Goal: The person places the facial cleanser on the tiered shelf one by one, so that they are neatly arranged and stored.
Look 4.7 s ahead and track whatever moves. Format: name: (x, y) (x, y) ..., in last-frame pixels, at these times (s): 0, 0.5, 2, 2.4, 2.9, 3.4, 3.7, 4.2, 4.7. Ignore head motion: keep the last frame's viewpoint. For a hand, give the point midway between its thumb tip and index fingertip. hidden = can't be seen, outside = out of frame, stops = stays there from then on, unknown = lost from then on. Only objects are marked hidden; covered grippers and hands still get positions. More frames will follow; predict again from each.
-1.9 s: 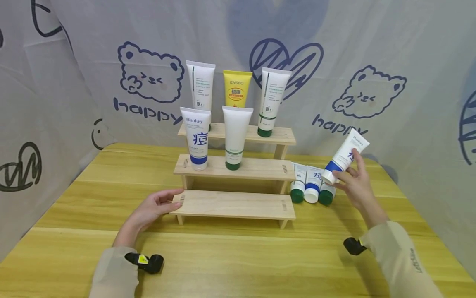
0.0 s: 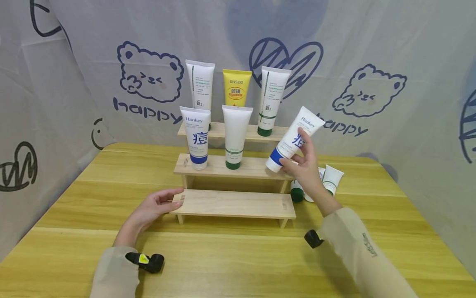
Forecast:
white and blue Hankey cleanser tube: (295, 139) (281, 138) (269, 139) stops
right hand: (286, 144) (270, 144) (287, 152) (300, 159) (318, 165) (322, 173) (320, 177) stops

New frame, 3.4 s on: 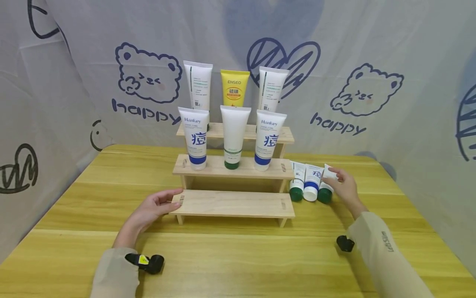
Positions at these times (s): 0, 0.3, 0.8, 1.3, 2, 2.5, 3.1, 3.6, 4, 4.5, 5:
plain white tube with green cap: (327, 183) (328, 182) (328, 183) (329, 184) (332, 181) (332, 173) (328, 166) (323, 157) (308, 155) (283, 159) (251, 163)
right hand: (321, 173) (319, 176) (318, 178) (321, 179) (325, 177) (328, 170) (322, 162) (322, 155) (307, 154) (282, 158) (250, 163)

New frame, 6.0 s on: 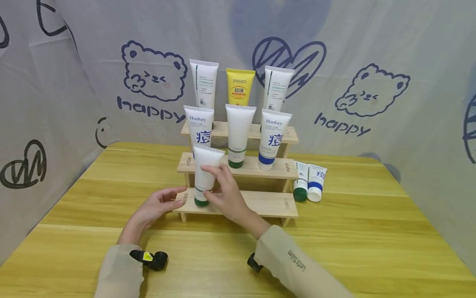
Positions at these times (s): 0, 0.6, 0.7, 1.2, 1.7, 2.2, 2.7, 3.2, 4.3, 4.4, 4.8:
plain white tube with green cap: (206, 175) (196, 175) stops
right hand: (204, 178) (197, 180) (197, 180) (206, 180) (233, 176) (270, 169) (300, 164) (311, 166) (307, 177) (308, 178) (312, 179)

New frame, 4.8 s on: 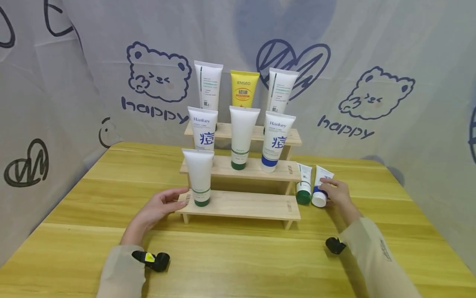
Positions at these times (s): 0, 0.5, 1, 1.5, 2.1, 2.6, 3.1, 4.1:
white and blue Hankey cleanser tube: (322, 185) (320, 185) (320, 181) (323, 173) (323, 165) (317, 161) (303, 158) (247, 171)
right hand: (315, 181) (314, 181) (316, 176) (316, 169) (317, 164) (311, 162) (294, 162) (241, 179)

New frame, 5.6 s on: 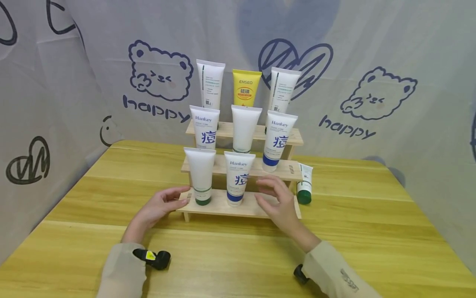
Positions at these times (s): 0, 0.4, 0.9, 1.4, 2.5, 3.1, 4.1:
green-striped white tube with green cap: (305, 183) (305, 183) (305, 183) (305, 183) (305, 183) (303, 185) (315, 172)
right hand: (254, 187) (267, 189) (288, 189) (308, 182) (297, 179) (298, 181) (313, 172)

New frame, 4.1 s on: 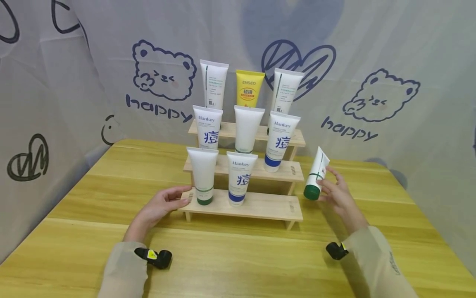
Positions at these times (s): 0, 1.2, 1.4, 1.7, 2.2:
green-striped white tube with green cap: (317, 173) (316, 168) (308, 170) (294, 173) (279, 179)
right hand: (314, 173) (308, 170) (298, 173) (285, 177) (271, 184)

